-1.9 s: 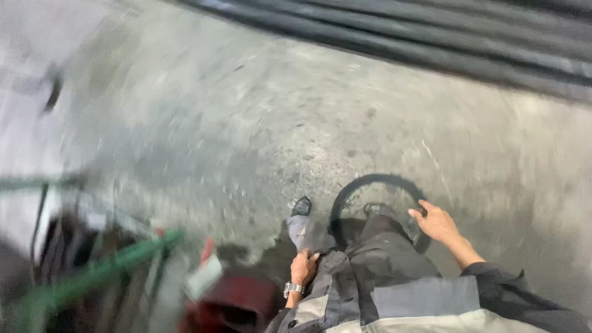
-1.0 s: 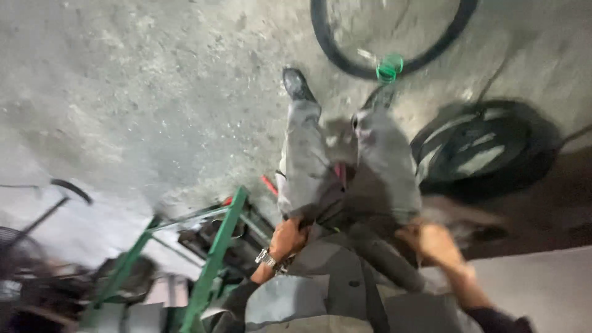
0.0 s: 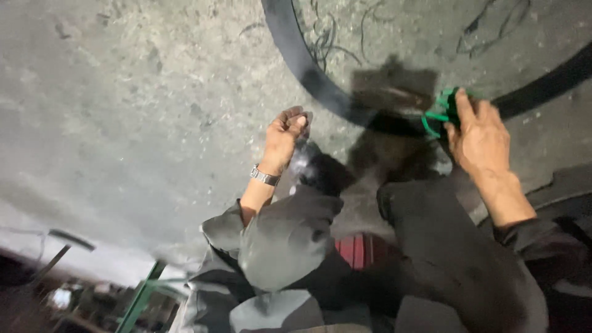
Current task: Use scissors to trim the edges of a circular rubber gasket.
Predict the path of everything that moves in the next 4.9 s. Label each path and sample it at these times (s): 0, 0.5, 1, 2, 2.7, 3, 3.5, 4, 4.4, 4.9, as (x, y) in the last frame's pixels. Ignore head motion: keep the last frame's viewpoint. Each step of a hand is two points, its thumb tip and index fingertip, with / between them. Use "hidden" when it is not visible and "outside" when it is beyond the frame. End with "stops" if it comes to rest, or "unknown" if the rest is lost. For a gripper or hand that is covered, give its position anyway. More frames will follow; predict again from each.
black circular rubber gasket: (370, 117) (327, 151) (299, 184) (288, 176) (277, 157) (277, 153) (290, 162) (289, 162) (286, 161) (281, 149)
green-handled scissors: (437, 109) (380, 158) (354, 176) (321, 183) (300, 165) (303, 161) (318, 180) (312, 176) (302, 167) (301, 155)
left hand: (302, 119)/(301, 110) (306, 117)/(300, 105) (281, 159)/(291, 150) (277, 164)/(284, 161) (284, 174)/(288, 172) (285, 178)/(289, 176) (277, 138)/(288, 136) (277, 139)/(287, 136) (278, 145)/(288, 143) (286, 166)/(294, 161)
right hand: (447, 125)/(460, 91) (384, 176)/(394, 149) (348, 200)/(363, 178) (320, 210)/(322, 184) (299, 186)/(301, 169) (300, 176)/(304, 162) (317, 208)/(312, 196) (312, 201)/(305, 193) (296, 188)/(304, 171) (296, 171)/(304, 156)

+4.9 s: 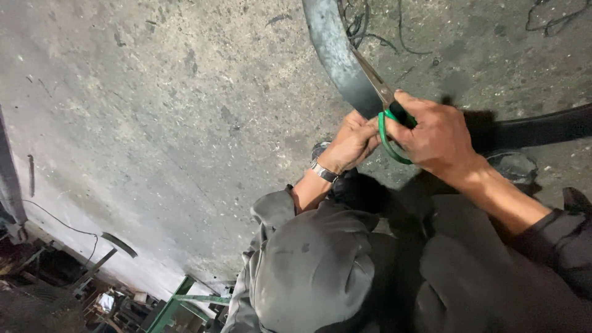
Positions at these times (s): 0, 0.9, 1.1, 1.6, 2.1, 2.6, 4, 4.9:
black circular rubber gasket: (365, 100) (386, 89) (443, 66) (449, 76) (440, 80) (436, 76) (412, 143) (477, 149)
green-handled scissors: (386, 102) (498, 102) (522, 137) (502, 141) (475, 128) (480, 116) outside outside
left hand: (380, 118)/(388, 107) (318, 68)/(380, 39) (388, 51)/outside (425, 62)/(459, 38) (415, 69)/(448, 31) (416, 73)/(446, 43) (351, 76)/(368, 38) (339, 91)/(350, 82)
right hand: (387, 125)/(392, 100) (476, 122)/(494, 88) (526, 164)/(555, 121) (492, 181)/(500, 157) (469, 159)/(500, 118) (470, 148)/(502, 104) outside outside

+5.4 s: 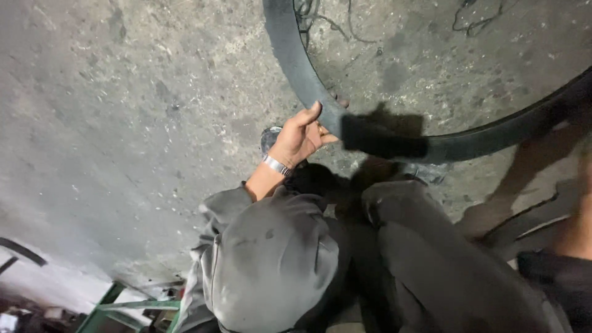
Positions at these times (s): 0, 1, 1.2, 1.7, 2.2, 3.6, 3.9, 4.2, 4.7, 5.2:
black circular rubber gasket: (388, 143) (375, 134) (364, 130) (352, 126) (331, 99) (361, 129) (379, 142) (374, 142) (362, 140) (354, 134)
green-handled scissors: (500, 133) (405, 135) (391, 133) (376, 127) (357, 107) hidden hidden (409, 146) (392, 144) (373, 134)
left hand: (321, 106)/(337, 104) (337, 110)/(350, 98) (337, 111)/(348, 99) (336, 114)/(346, 99) (347, 121)/(355, 109) (318, 84)/(327, 82) (336, 110)/(350, 101) (337, 115)/(347, 113) (339, 119)/(350, 110) (340, 120)/(348, 123)
right hand: (578, 130)/(587, 119) (419, 156)/(413, 128) (407, 155)/(394, 139) (381, 153)/(380, 130) (353, 126)/(359, 111) unknown

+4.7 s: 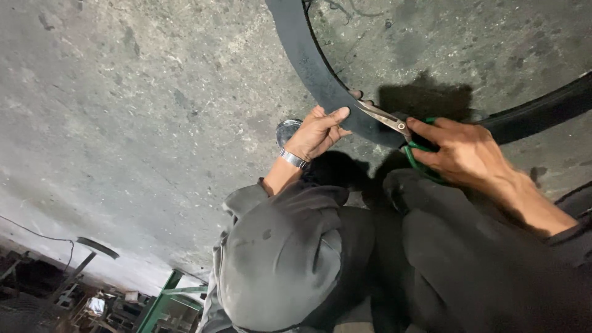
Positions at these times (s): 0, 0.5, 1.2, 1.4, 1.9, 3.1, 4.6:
black circular rubber gasket: (373, 129) (363, 123) (342, 100) (339, 86) (370, 116) (396, 139) (348, 107)
green-handled scissors: (405, 130) (382, 122) (364, 107) (358, 87) (467, 82) outside (377, 114)
left hand: (345, 109)/(358, 98) (347, 111)/(356, 113) (362, 120)/(367, 114) (370, 126)/(372, 126) (334, 91)/(340, 76) (341, 108)/(356, 116) (366, 127)/(370, 128)
right hand: (417, 157)/(411, 126) (392, 149)/(387, 142) (365, 130)/(365, 107) (353, 110)/(365, 81) (449, 89)/(463, 62) (533, 130)/(556, 113) (381, 142)/(380, 117)

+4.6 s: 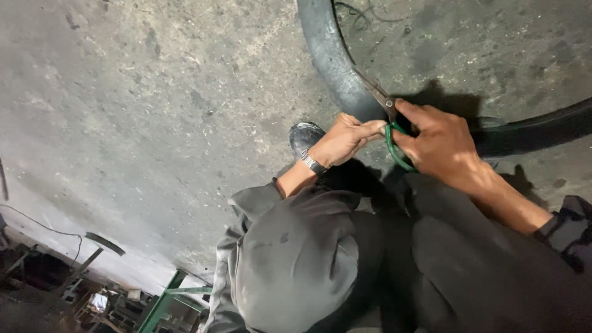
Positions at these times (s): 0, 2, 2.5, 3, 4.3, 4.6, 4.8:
black circular rubber gasket: (361, 104) (414, 140) (406, 136) (398, 137) (360, 90) (367, 93) (398, 125)
green-handled scissors: (390, 110) hidden (453, 144) (435, 146) (388, 95) (396, 90) (523, 130)
left hand: (379, 125)/(383, 125) (356, 99)/(370, 101) (375, 114)/(374, 127) (375, 119)/(379, 126) (387, 125)/(388, 130) (387, 125)/(379, 129) (345, 80)/(350, 68)

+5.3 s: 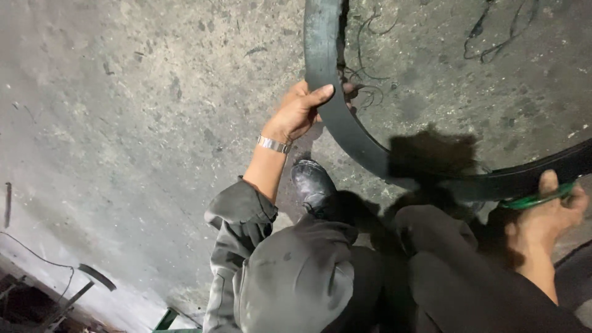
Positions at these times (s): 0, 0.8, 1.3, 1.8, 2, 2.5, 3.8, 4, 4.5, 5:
black circular rubber gasket: (393, 168) (393, 171) (385, 170) (377, 165) (374, 160) (355, 135) (408, 188) (397, 188) (393, 180) (383, 179)
green-handled scissors: (536, 198) (435, 184) (417, 177) (397, 169) (391, 162) (374, 137) (570, 214) (557, 210) (529, 202) (419, 185)
left hand: (328, 88)/(341, 84) (357, 145)/(366, 143) (358, 149)/(362, 159) (362, 152)/(372, 150) (364, 153)/(374, 150) (374, 158)/(378, 158) (326, 110)/(336, 111) (338, 141)/(349, 143) (342, 147)/(350, 158) (350, 153)/(354, 161)
right hand: (551, 180)/(574, 179) (459, 204)/(456, 178) (429, 200)/(423, 173) (401, 191)/(399, 183) (391, 185)/(395, 166) (366, 153)/(375, 132) (561, 192)/(579, 193) (560, 212)/(577, 208) (512, 226)/(520, 210) (428, 206)/(425, 176)

